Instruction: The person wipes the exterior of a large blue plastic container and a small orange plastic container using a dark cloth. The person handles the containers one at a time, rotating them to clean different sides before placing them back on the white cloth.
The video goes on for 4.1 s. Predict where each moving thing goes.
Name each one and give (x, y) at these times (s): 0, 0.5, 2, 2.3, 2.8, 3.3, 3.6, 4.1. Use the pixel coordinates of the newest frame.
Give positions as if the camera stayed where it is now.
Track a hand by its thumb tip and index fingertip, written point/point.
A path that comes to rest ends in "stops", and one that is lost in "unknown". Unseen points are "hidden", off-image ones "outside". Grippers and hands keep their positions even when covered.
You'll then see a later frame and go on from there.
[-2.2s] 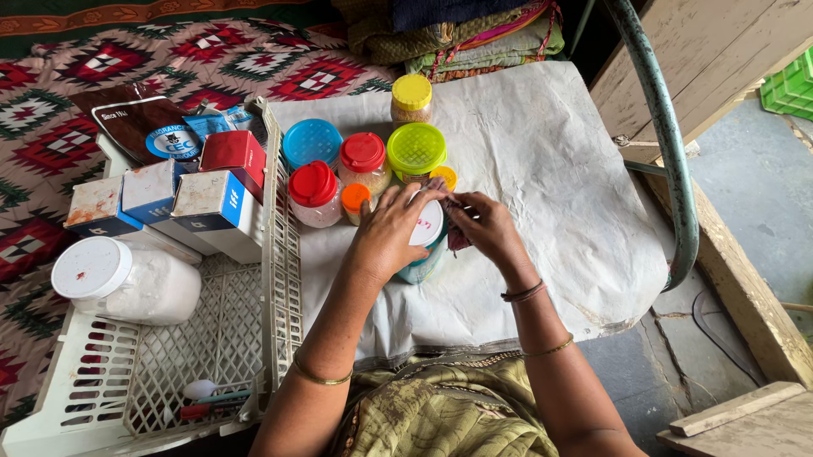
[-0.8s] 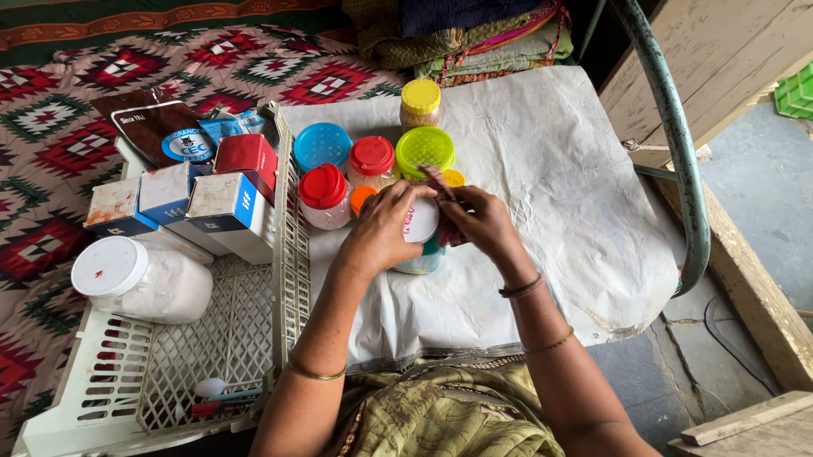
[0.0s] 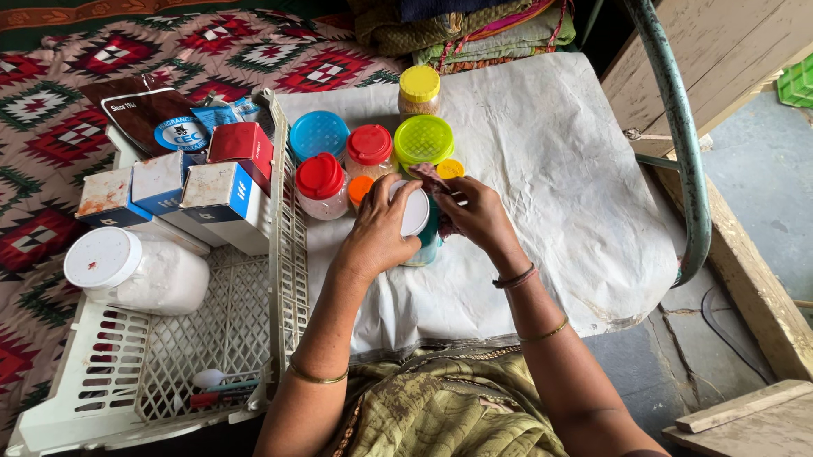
teal plastic jar with white lid: (417, 228) (416, 234) (419, 232) (420, 233) (419, 230) (434, 230) (431, 220) (435, 213)
dark maroon patterned cloth: (440, 197) (450, 243) (447, 234) (426, 193) (449, 234) (468, 230) (468, 240) (457, 172)
left hand: (409, 238)/(415, 180) (389, 248)/(419, 194) (426, 249)/(410, 181) (422, 247)/(406, 179) (428, 235)/(413, 181) (422, 262)/(430, 185) (439, 239)/(413, 185) (445, 208)/(418, 187)
right hand: (443, 197)/(443, 192) (444, 227)/(442, 226) (447, 224)/(445, 224) (435, 208)/(434, 204) (446, 219)/(451, 215) (464, 216)/(465, 207) (465, 225)/(468, 217) (464, 177)/(464, 175)

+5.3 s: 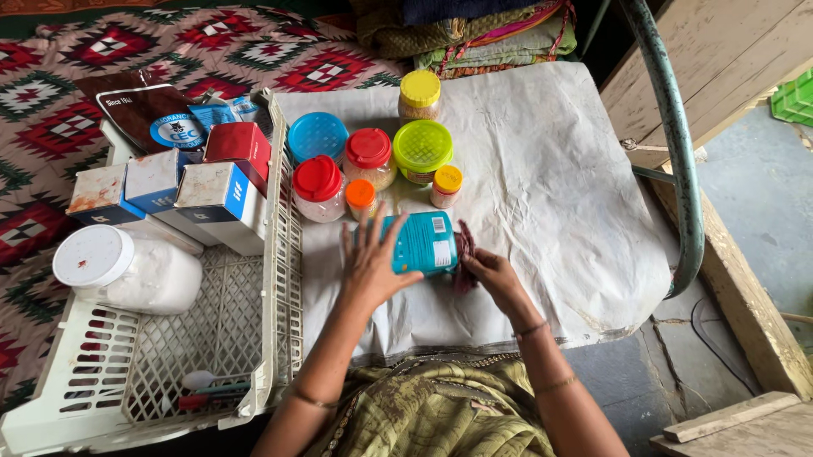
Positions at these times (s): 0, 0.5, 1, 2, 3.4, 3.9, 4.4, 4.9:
dark maroon patterned cloth: (465, 256) (455, 222) (458, 223) (452, 209) (464, 222) (459, 234) (453, 197) (465, 242)
left hand: (420, 281)/(401, 212) (426, 276)/(419, 215) (425, 275)/(423, 215) stops
right hand: (467, 258)/(459, 263) (454, 235)/(451, 235) (459, 229)/(454, 233) (452, 223)/(449, 221) (465, 226)/(458, 226) (458, 245)/(453, 245) (451, 216)/(447, 211) (466, 248)/(460, 249)

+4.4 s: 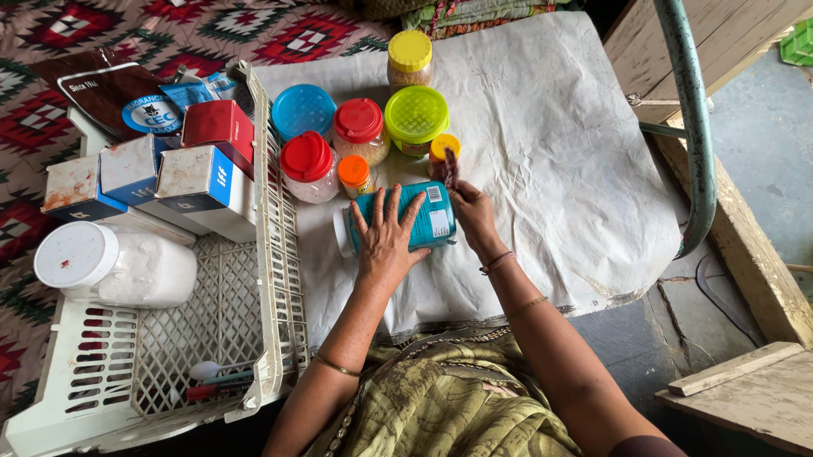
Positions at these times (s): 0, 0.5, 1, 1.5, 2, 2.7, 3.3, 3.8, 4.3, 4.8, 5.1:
dark maroon patterned cloth: (450, 171) (465, 218) (452, 183) (459, 190) (463, 203) (448, 171) (468, 234) (452, 177) (466, 201) (455, 187) (467, 223)
right hand: (448, 191)/(444, 186) (466, 225)/(459, 226) (447, 201)/(444, 198) (459, 205)/(456, 201) (456, 224)/(455, 229) (449, 185)/(442, 178) (468, 242)/(462, 243) (445, 194)/(442, 193) (465, 208)/(457, 204) (449, 207)/(444, 203) (467, 225)/(459, 226)

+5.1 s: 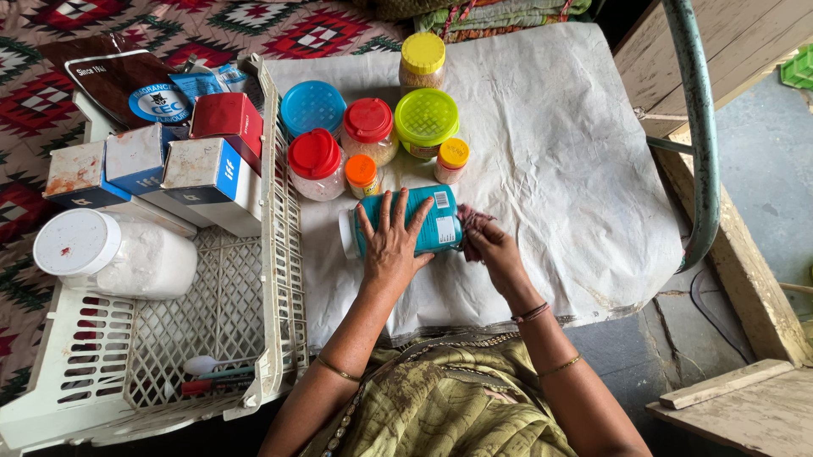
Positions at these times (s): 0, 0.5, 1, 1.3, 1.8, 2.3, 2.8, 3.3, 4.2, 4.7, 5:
teal plastic jar with white lid: (404, 222) (405, 223) (405, 227) (399, 226) (430, 224) (447, 234) (442, 236) (432, 227) (437, 231) (433, 243) (444, 247)
dark maroon patterned cloth: (471, 228) (458, 183) (474, 232) (452, 206) (418, 202) (495, 197) (465, 192) (448, 219) (439, 231) (471, 209) (466, 234)
left hand: (430, 258)/(429, 196) (429, 259)/(428, 197) (439, 254)/(418, 198) (353, 226)/(323, 220) (406, 229)/(378, 200) (430, 250)/(406, 210) (420, 271)/(422, 206) (426, 247)/(381, 199) (413, 270)/(374, 201) (423, 276)/(386, 207) (434, 284)/(390, 208)
right hand: (472, 230)/(464, 230) (451, 202)/(447, 196) (477, 234)/(473, 228) (460, 221)/(457, 209) (432, 228)/(429, 209) (501, 219)/(503, 204) (474, 217)/(475, 203) (459, 236)/(455, 227) (421, 276)/(414, 245) (477, 213)/(465, 200) (453, 256)/(448, 234)

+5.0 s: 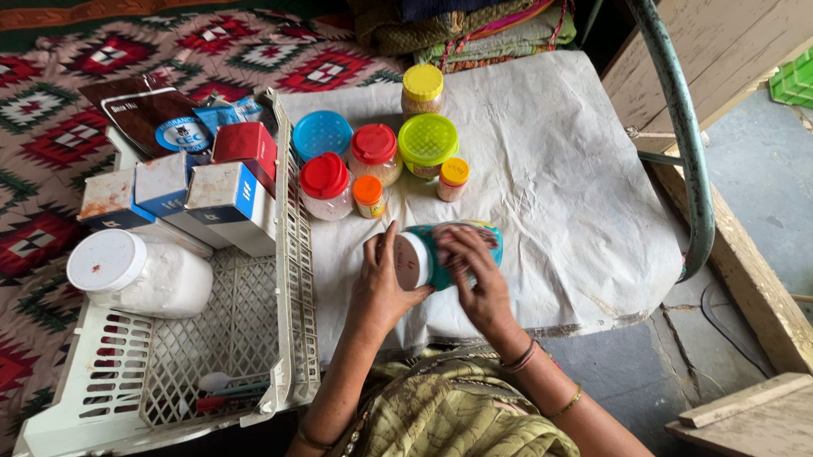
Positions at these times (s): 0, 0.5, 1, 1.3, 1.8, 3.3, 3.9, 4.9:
teal plastic jar with white lid: (443, 254) (447, 261) (447, 241) (434, 247) (437, 241) (440, 259) (439, 248) (428, 243)
dark maroon patterned cloth: (462, 240) (486, 226) (437, 238) (442, 232) (437, 247) (489, 221) (457, 209) (478, 210)
left hand: (434, 290)/(391, 218) (435, 291)/(398, 232) (430, 269)/(403, 215) (427, 280)/(389, 218) (423, 269)/(378, 215) (426, 274)/(395, 233) (421, 289)/(406, 214) (413, 275)/(381, 219)
right hand: (451, 261)/(446, 240) (494, 227)/(480, 221) (418, 278)/(412, 242) (445, 251)/(438, 229) (426, 278)/(421, 252) (489, 229)/(485, 221) (465, 222)/(461, 211) (477, 222)/(474, 210)

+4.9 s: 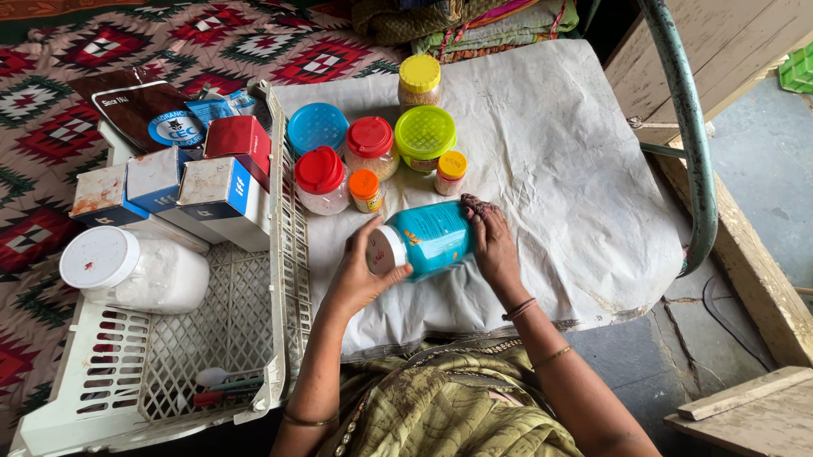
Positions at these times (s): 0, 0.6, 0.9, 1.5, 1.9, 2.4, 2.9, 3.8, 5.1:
teal plastic jar with white lid: (426, 240) (436, 233) (433, 243) (443, 226) (435, 241) (446, 231) (431, 241) (440, 244) (444, 236)
dark maroon patterned cloth: (476, 206) (427, 223) (478, 209) (427, 219) (487, 207) (440, 228) (486, 211) (493, 209) (433, 219)
left hand: (411, 272)/(378, 215) (421, 274)/(395, 206) (419, 285)/(394, 215) (432, 267)/(399, 196) (419, 279)/(387, 212) (428, 263)/(406, 202) (412, 271)/(384, 211) (424, 280)/(397, 214) (432, 265)/(399, 209)
right hand: (475, 218)/(472, 206) (426, 242)/(418, 220) (482, 222)/(480, 210) (426, 236)/(418, 216) (490, 220)/(484, 210) (434, 245)/(428, 222) (482, 225)/(478, 214) (496, 221)/(490, 211) (433, 239)/(425, 225)

